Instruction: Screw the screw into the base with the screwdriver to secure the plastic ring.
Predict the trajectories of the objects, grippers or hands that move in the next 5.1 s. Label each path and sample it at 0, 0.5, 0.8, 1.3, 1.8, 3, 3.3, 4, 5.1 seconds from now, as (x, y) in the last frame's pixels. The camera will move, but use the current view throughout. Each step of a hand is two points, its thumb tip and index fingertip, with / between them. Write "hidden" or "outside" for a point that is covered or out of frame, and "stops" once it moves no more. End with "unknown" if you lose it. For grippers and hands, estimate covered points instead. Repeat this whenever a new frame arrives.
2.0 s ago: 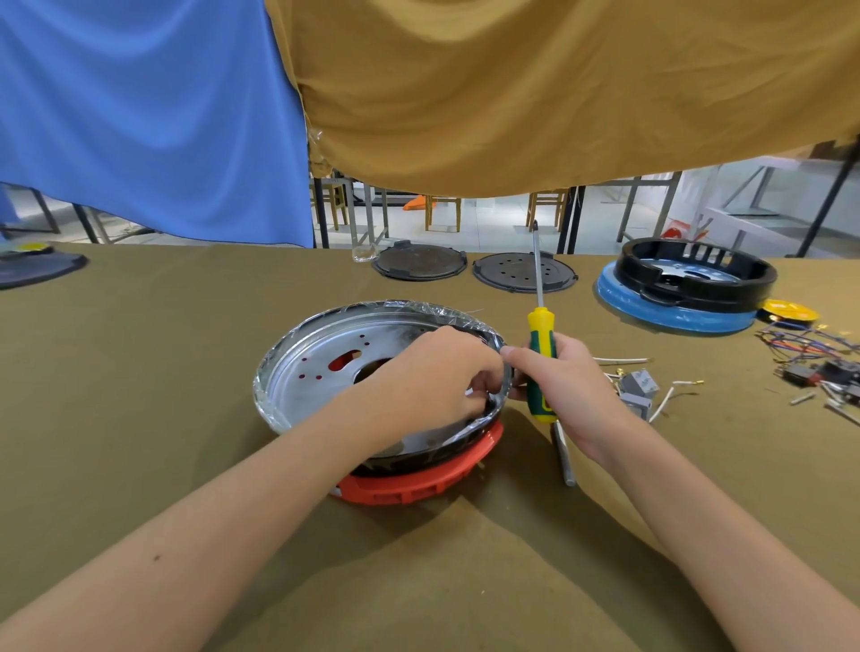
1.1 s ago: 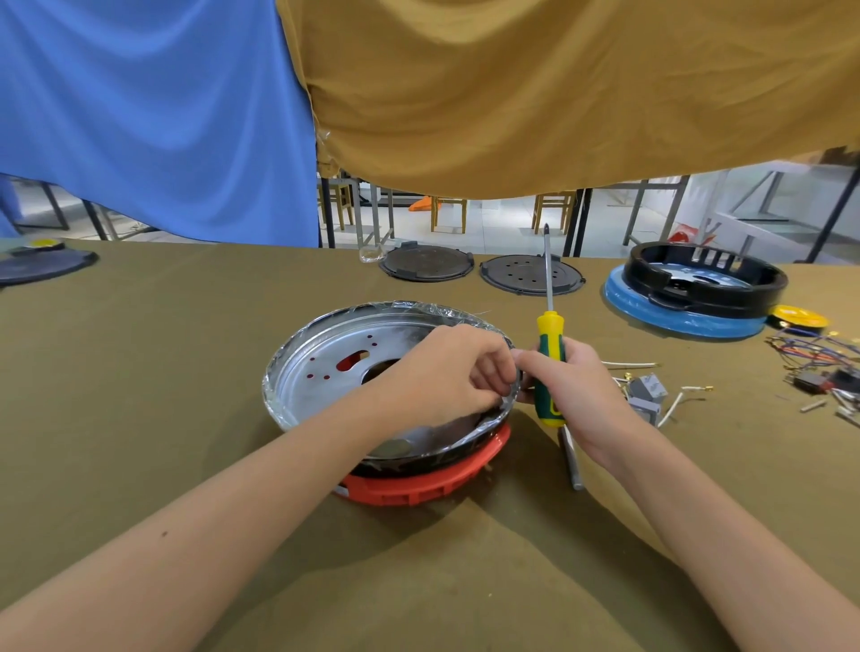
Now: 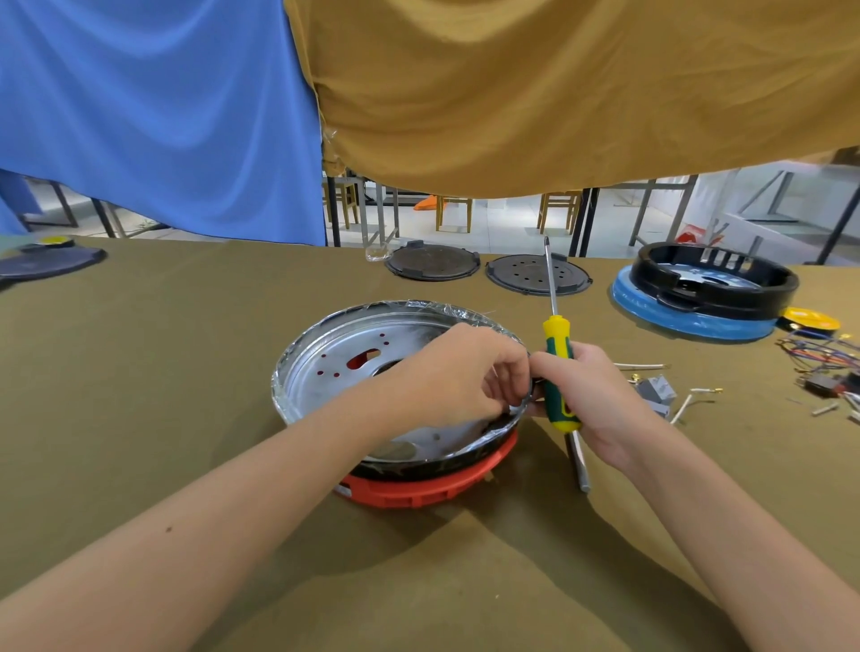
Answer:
yellow and green screwdriver: (558, 336) (556, 337) (557, 337) (562, 335) (532, 364) (516, 373) stops
round metal base with red plastic ring: (400, 398) (399, 399) (401, 399) (395, 398) (381, 384) (387, 373) stops
left hand: (498, 399)/(524, 396) (489, 401)/(519, 396) (498, 408)/(527, 393) (513, 422)/(521, 386) (478, 374)/(497, 353) (445, 365)/(469, 359) (445, 364)/(467, 356) (436, 347)/(461, 345) (431, 352)/(459, 353)
right hand: (516, 372)/(519, 367) (514, 372)/(521, 366) (516, 374)/(523, 369) (522, 354)/(523, 355) (482, 381)/(473, 379) (465, 399)/(467, 391) (465, 396)/(468, 392) (465, 396)/(463, 390) (459, 399)/(457, 393)

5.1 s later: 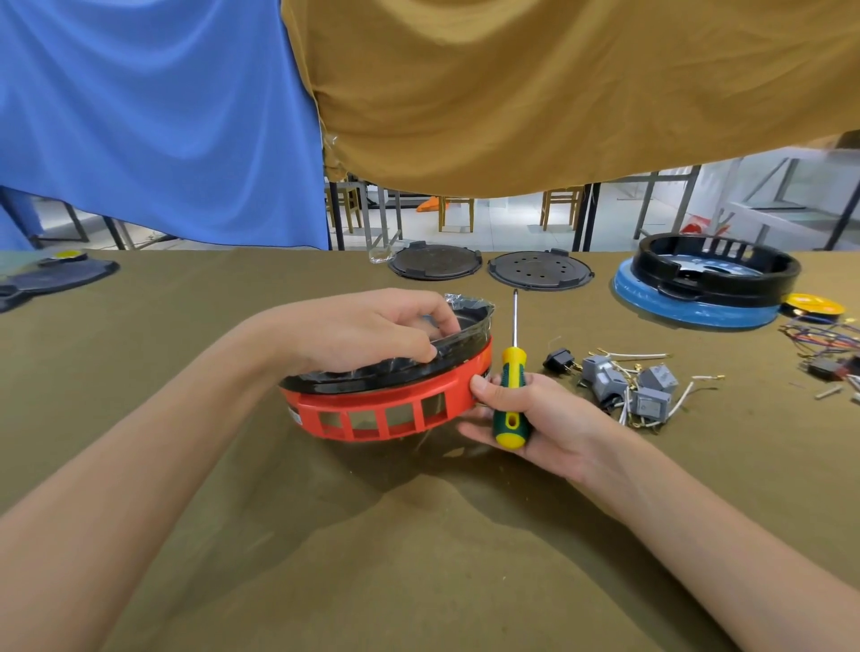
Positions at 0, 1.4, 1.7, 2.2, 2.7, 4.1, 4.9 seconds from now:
yellow and green screwdriver: (515, 366) (513, 362) (512, 362) (513, 364) (514, 367) (519, 335) (487, 325)
round metal base with red plastic ring: (390, 366) (385, 359) (386, 357) (390, 357) (391, 361) (374, 374) (375, 374)
left hand: (434, 346)/(460, 347) (416, 342)/(443, 366) (420, 341)/(445, 363) (422, 349)/(454, 369) (435, 336)/(463, 366) (448, 394)/(453, 387) (438, 398)/(456, 395)
right hand: (462, 392)/(460, 386) (460, 389)/(457, 381) (458, 389)/(454, 381) (461, 393)/(456, 384) (462, 397)/(467, 391) (488, 367)/(498, 370) (499, 337)/(507, 325)

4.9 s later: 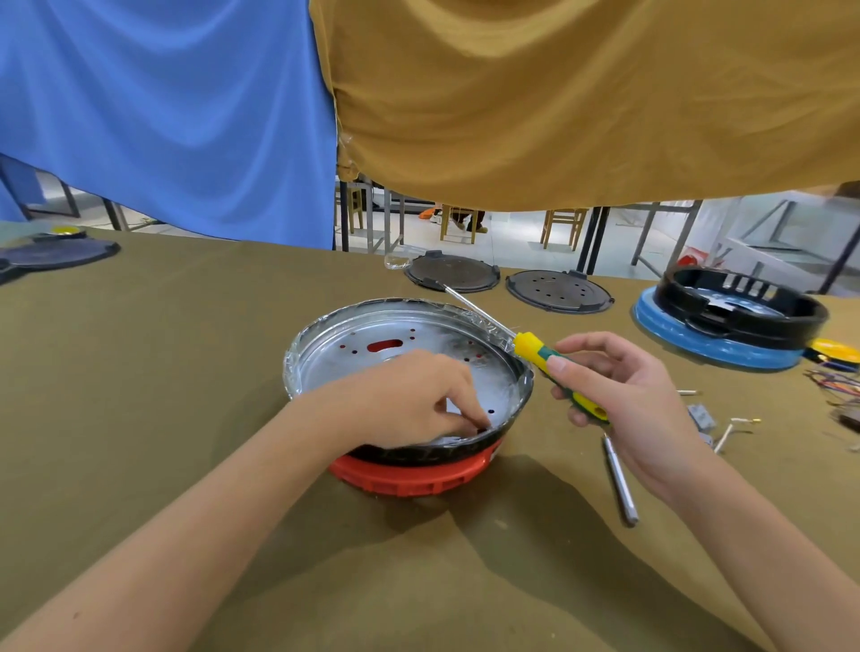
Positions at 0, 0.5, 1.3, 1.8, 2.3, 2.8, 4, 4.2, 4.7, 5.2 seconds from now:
yellow and green screwdriver: (533, 351) (536, 349) (550, 305) (547, 310) (527, 307) (525, 310) (524, 313) (520, 312) (528, 317) (516, 316)
left hand: (476, 425)/(493, 422) (452, 413)/(490, 426) (482, 420)/(468, 415) (478, 423)/(465, 415) (482, 424)/(467, 409) (485, 424)/(464, 426) (485, 415)/(445, 448) (484, 419)/(445, 452) (486, 439)/(452, 460) (484, 438)/(451, 458)
right hand: (548, 365)/(554, 353) (562, 364)/(557, 351) (554, 214)/(572, 221) (547, 222)/(565, 228) (528, 231)/(524, 204) (496, 231)/(530, 221) (495, 229)/(524, 228) (507, 205)/(505, 204) (524, 231)/(501, 214) (509, 231)/(497, 210)

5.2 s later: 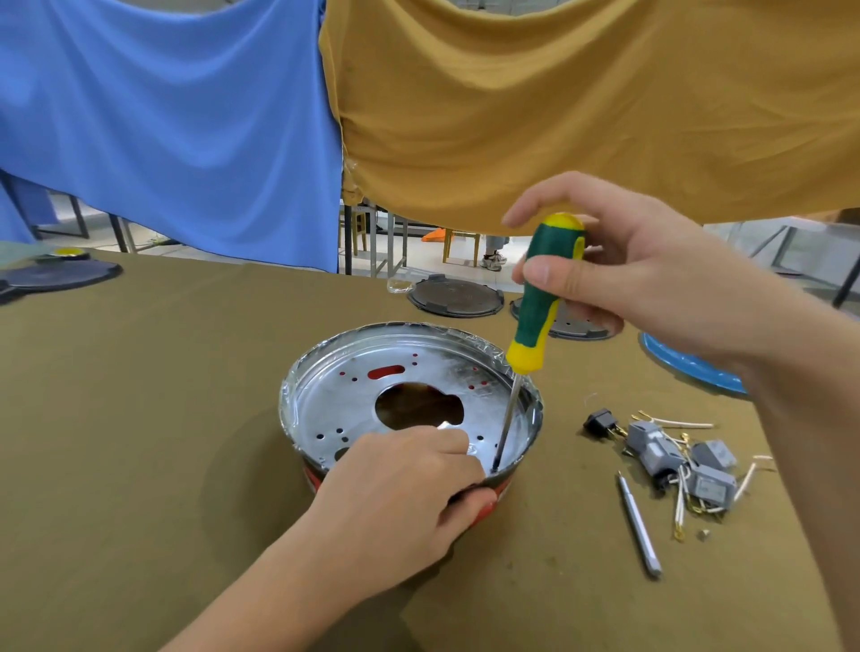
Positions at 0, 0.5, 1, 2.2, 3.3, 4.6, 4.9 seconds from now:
yellow and green screwdriver: (527, 351) (524, 352) (528, 350) (532, 349) (517, 343) (505, 348) (508, 346)
right hand: (519, 261)/(506, 238) (509, 275)/(503, 247) (519, 249)/(510, 247) (498, 250)/(540, 247) (502, 245)/(505, 238) (490, 243)/(500, 235) (491, 241)/(499, 230)

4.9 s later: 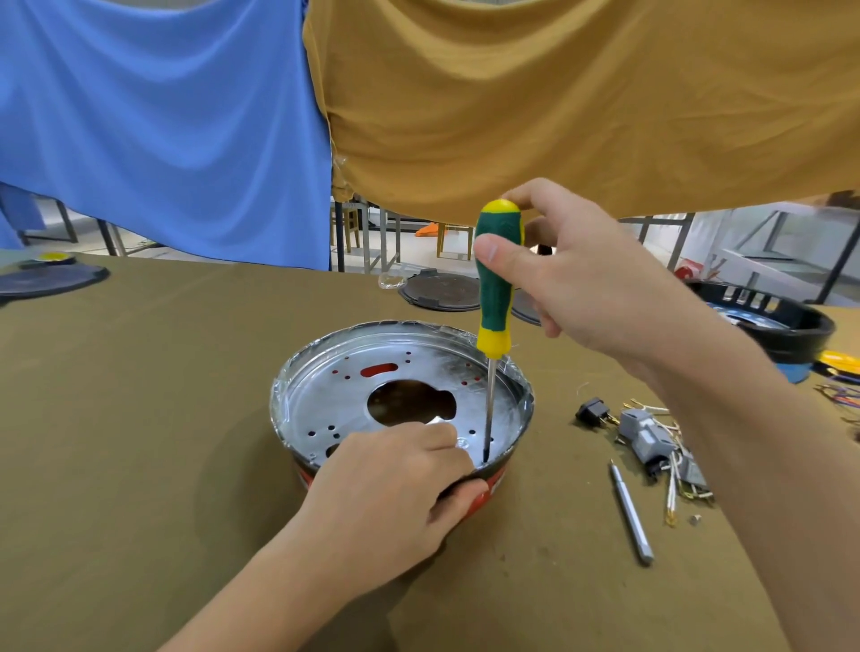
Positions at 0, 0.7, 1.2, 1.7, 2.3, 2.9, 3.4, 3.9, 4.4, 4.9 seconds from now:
yellow and green screwdriver: (494, 337) (494, 337) (476, 335) (508, 295) (553, 352) (596, 356) (593, 381) (580, 391) (584, 388) (575, 395)
round metal base with red plastic ring: (402, 418) (401, 420) (400, 418) (401, 418) (435, 402) (446, 422) (446, 417) (438, 417) stops
left hand: (481, 474)/(446, 498) (485, 485)/(451, 491) (480, 479)/(443, 490) (476, 482)/(439, 491) (393, 465)/(381, 455) (377, 487)/(378, 479) (373, 479)/(375, 465) (367, 474)/(377, 455) (442, 495)/(420, 487) (442, 506)/(414, 492)
right hand: (474, 231)/(482, 220) (477, 225)/(472, 209) (452, 233)/(445, 189) (510, 197)/(540, 177) (571, 379)/(549, 358) (577, 355)/(573, 387) (545, 424)/(553, 409) (530, 423)/(535, 417) (545, 409)/(560, 423) (530, 410)/(534, 425)

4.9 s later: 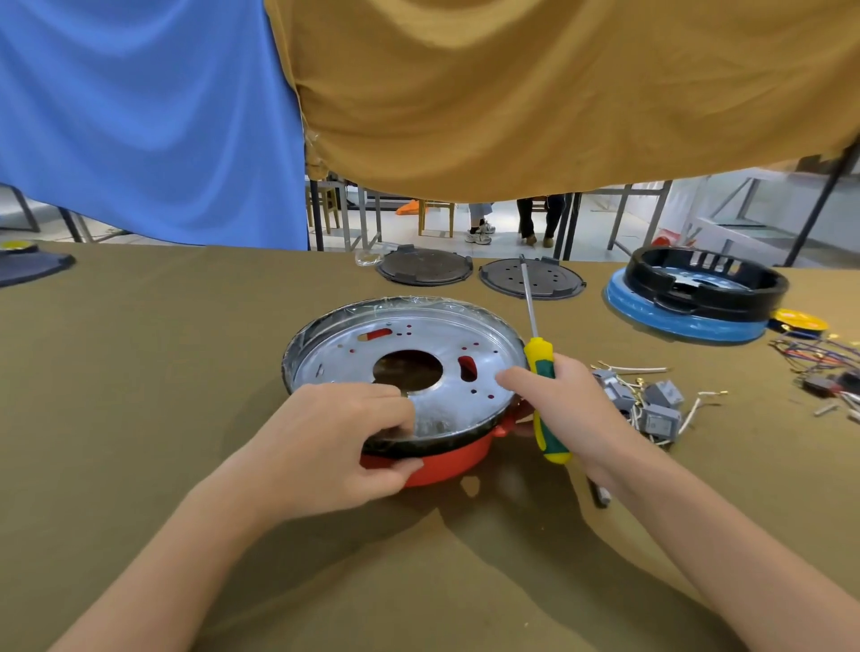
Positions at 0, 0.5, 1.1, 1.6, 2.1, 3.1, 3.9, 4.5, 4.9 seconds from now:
yellow and green screwdriver: (540, 356) (615, 355) (629, 401) (606, 303) (486, 375) (456, 371) (410, 344) (414, 346) (415, 335)
round metal base with red plastic ring: (406, 386) (405, 387) (406, 386) (401, 364) (418, 327) (409, 325) (367, 362) stops
left hand: (414, 462)/(386, 450) (445, 451)/(411, 450) (441, 437)/(419, 401) (441, 461)/(412, 397) (420, 459)/(404, 381) (434, 448)/(399, 380) (426, 417)/(393, 391) (422, 417)/(389, 392) (419, 412)/(383, 403)
right hand: (498, 372)/(503, 387) (585, 389)/(609, 384) (658, 460)/(645, 426) (534, 356)/(582, 334) (447, 416)/(457, 412) (429, 411)/(439, 392) (416, 389)/(431, 361) (423, 383)/(437, 376) (429, 381)/(434, 355)

